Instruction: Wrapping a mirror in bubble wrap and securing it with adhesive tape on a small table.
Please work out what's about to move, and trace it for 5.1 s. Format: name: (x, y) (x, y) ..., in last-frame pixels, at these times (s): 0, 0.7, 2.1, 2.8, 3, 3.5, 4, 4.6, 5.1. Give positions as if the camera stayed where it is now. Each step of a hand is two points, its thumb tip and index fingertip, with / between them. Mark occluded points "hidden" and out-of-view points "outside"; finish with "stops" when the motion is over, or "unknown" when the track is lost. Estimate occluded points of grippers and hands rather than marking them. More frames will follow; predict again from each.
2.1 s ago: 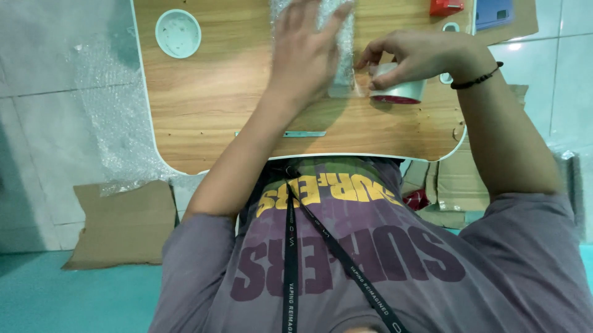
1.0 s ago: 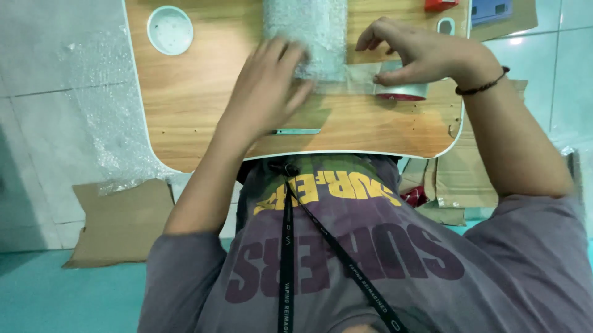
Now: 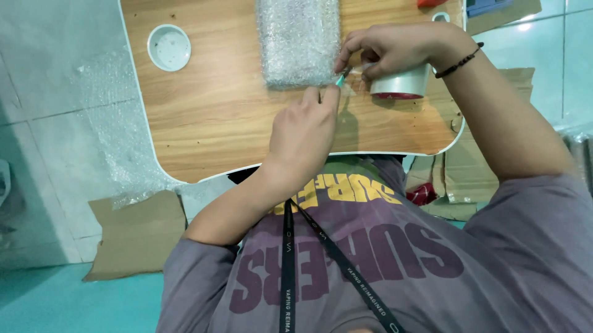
bubble-wrapped mirror: (298, 37) (298, 37) (298, 37) (298, 37) (298, 37) (298, 37) (298, 37) (289, 44) (287, 26)
clear tape roll with red core: (399, 81) (398, 83) (398, 85) (411, 85) (405, 96) (429, 83) (438, 93) stops
green utility knife: (339, 82) (344, 78) hidden (271, 105) (226, 101) (177, 86) (181, 99) stops
left hand: (324, 110)/(327, 93) (333, 99)/(333, 92) (348, 83)/(344, 81) (258, 125)/(261, 100) (210, 124)/(210, 110) (213, 110)/(199, 87) (280, 73)/(254, 81) (282, 76)/(250, 71) (355, 57)/(347, 50)
right hand: (372, 75)/(341, 71) (374, 71)/(344, 72) (376, 68)/(349, 67) (385, 67)/(349, 44) (392, 62)/(355, 36) (377, 85)/(354, 67) (390, 84)/(357, 56) (367, 79)/(369, 53) (354, 79)/(377, 43)

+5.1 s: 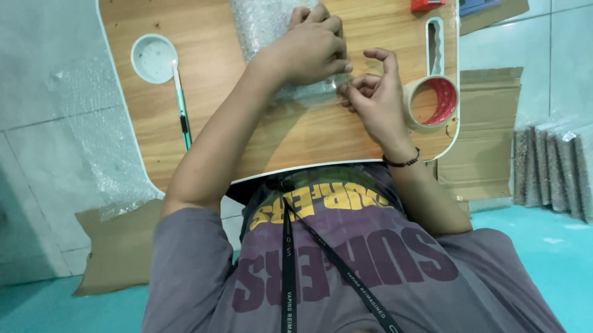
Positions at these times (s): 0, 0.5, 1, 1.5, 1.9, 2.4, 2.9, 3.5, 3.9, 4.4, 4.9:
bubble-wrapped mirror: (278, 35) (276, 34) (285, 59) (292, 55) (289, 26) (277, 49) (270, 70) (266, 80) (270, 82) (267, 88) (268, 89)
left hand: (346, 66)/(338, 59) (340, 64)/(340, 62) (223, 71)/(217, 69) (265, 36)/(253, 25) (250, 43)/(253, 26) (259, 71)/(263, 50) (277, 125)/(273, 113) (253, 125)/(250, 129) (259, 126)/(256, 130) (256, 137)/(258, 143) (262, 139)/(258, 145)
right hand: (347, 87)/(368, 52) (347, 84)/(366, 55) (345, 81)/(362, 50) (362, 52)/(368, 31) (350, 86)/(363, 37) (312, 88)/(308, 85) (300, 111)/(294, 102) (313, 119)/(314, 111) (310, 122)/(310, 123) (304, 124)/(310, 128) (306, 124)/(313, 129)

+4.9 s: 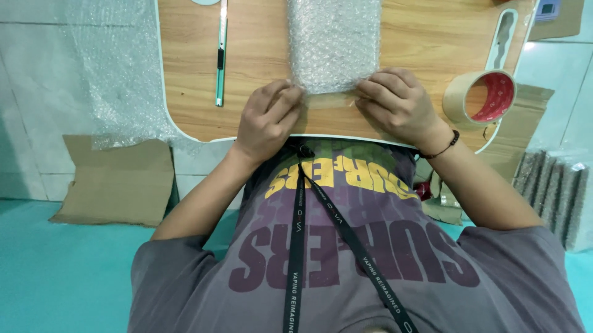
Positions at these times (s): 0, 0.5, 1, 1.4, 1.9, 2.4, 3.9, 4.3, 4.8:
bubble-wrapped mirror: (334, 39) (335, 40) (332, 37) (333, 34) (330, 33) (328, 34) (335, 25) (333, 31) (336, 32)
left hand: (308, 96)/(300, 102) (302, 96)/(301, 95) (300, 79)/(295, 76) (303, 75)/(298, 75) (301, 74)/(297, 73) (300, 74)/(296, 75) (292, 60)/(287, 55) (324, 68)/(285, 62) (333, 67)/(286, 47)
right hand: (357, 91)/(362, 99) (362, 94)/(363, 92) (363, 82)/(364, 79) (361, 75)/(364, 53) (354, 90)/(375, 50) (361, 74)/(368, 70) (374, 53)/(376, 24) (349, 69)/(376, 37) (344, 75)/(383, 39)

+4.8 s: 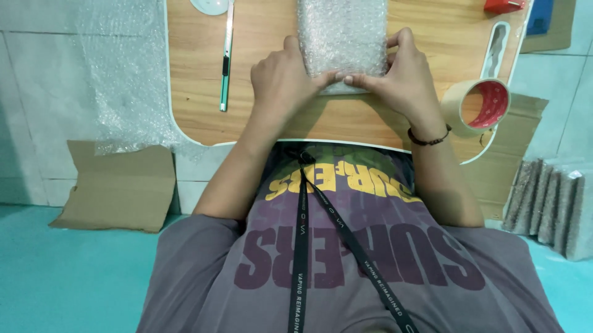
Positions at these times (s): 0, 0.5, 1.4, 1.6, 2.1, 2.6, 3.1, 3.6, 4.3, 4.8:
bubble-wrapped mirror: (342, 39) (347, 36) (358, 29) (359, 29) (389, 16) (358, 8) (350, 29) (351, 33) (355, 31) (340, 33)
left hand: (338, 73)/(293, 52) (317, 85)/(300, 75) (322, 95)/(319, 82) (326, 92)/(319, 77) (357, 89)/(354, 55) (382, 106)/(386, 43) (364, 101)/(349, 30) (317, 100)/(321, 77) (339, 100)/(328, 80) (336, 85)/(323, 75)
right hand: (348, 80)/(387, 47) (375, 71)/(391, 34) (339, 84)/(335, 71) (330, 81)/(329, 68) (383, 57)/(406, 39) (415, 68)/(414, 46) (402, 79)/(395, 56) (415, 52)/(389, 40) (415, 47)/(385, 36) (409, 47)/(376, 38)

